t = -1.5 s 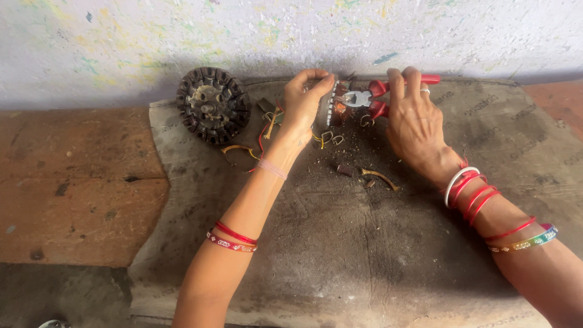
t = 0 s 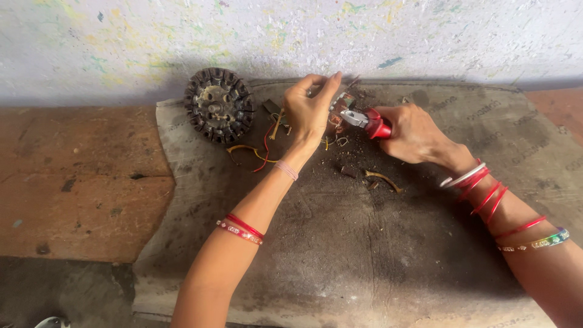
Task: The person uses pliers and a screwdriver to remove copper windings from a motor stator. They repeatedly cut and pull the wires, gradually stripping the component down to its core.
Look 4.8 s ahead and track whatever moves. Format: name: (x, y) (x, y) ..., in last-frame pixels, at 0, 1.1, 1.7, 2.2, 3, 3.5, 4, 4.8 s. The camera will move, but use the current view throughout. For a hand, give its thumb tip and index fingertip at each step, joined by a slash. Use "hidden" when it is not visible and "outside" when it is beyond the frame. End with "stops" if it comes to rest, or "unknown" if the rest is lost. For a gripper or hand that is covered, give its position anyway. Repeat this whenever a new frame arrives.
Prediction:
red-handled pliers: (372, 123) (382, 105) (380, 107) (381, 104) (385, 107) (373, 121) (399, 103) (398, 87)
small stator with copper windings: (337, 113) (343, 113) (341, 119) (345, 119) (347, 121) (340, 126) (335, 122) (337, 110)
left hand: (337, 76)/(334, 83) (340, 85)/(341, 83) (347, 87)/(341, 85) (342, 83)/(342, 90) (349, 86)/(345, 88) (347, 94)/(344, 94) (336, 85)/(338, 91) (346, 120)/(339, 84)
right hand: (388, 137)/(370, 124) (395, 119)/(393, 82) (390, 122)/(394, 87) (388, 120)/(392, 91) (390, 108)/(397, 96) (378, 127)/(385, 115) (386, 125)/(386, 119) (388, 102)/(396, 101)

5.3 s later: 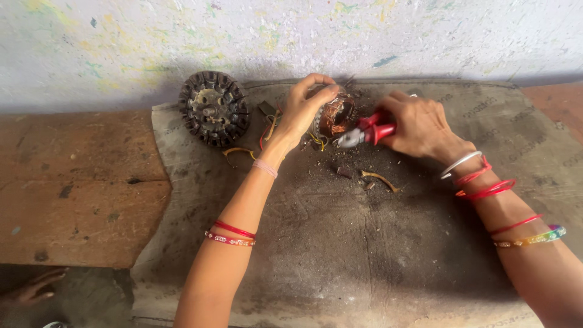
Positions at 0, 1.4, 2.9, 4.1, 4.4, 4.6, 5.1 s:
red-handled pliers: (370, 131) (359, 139) (359, 139) (359, 139) (359, 139) (363, 138) (358, 125)
small stator with copper windings: (335, 113) (342, 114) (343, 116) (348, 119) (330, 111) (316, 105) (319, 108)
left hand: (335, 93)/(335, 89) (348, 89)/(346, 93) (353, 91)/(350, 94) (356, 93)/(353, 98) (324, 81)/(330, 87) (298, 77)/(306, 85) (301, 79)/(312, 84)
right hand: (377, 133)/(382, 117) (388, 98)/(391, 115) (369, 118)/(366, 116) (362, 105)/(362, 102) (365, 136)/(364, 105) (389, 147)/(358, 116) (380, 131)/(381, 103)

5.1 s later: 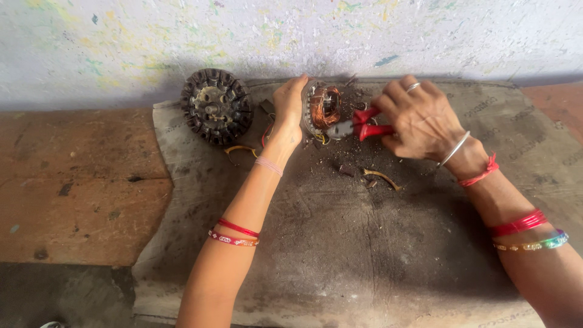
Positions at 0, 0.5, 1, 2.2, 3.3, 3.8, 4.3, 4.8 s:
red-handled pliers: (362, 125) (392, 89) (397, 89) (393, 88) (383, 97) (379, 98) (375, 104) (389, 85)
small stator with copper windings: (322, 108) (320, 107) (321, 108) (323, 106) (335, 112) (337, 113) (336, 114) (321, 107)
left hand: (304, 78)/(315, 82) (303, 77)/(313, 80) (308, 71)/(310, 76) (299, 67)/(296, 77) (324, 83)/(324, 85) (328, 85)/(329, 86) (332, 82)/(326, 87) (300, 80)/(302, 86)
right hand: (383, 131)/(384, 102) (403, 87)/(413, 82) (422, 83)/(411, 38) (407, 106)/(404, 61) (406, 115)/(397, 68) (404, 107)/(396, 75) (387, 113)/(396, 106) (381, 101)/(374, 95)

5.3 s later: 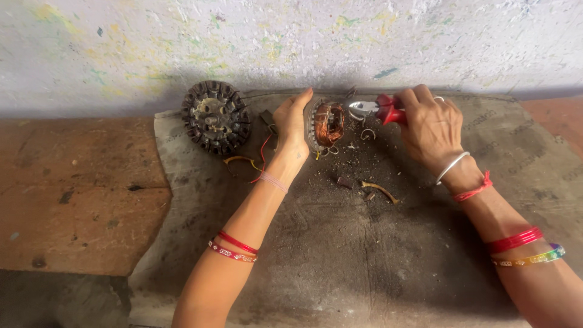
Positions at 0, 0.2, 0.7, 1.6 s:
red-handled pliers: (384, 109) (383, 108) (373, 115) (373, 120)
small stator with copper windings: (326, 124) (328, 124) (328, 126) (337, 132)
left hand: (310, 91)/(309, 98) (317, 90)/(315, 97) (324, 95)/(318, 98) (331, 100)/(325, 106)
right hand: (398, 117)/(402, 100) (394, 125)/(395, 89) (385, 131)/(386, 84) (390, 122)/(389, 106)

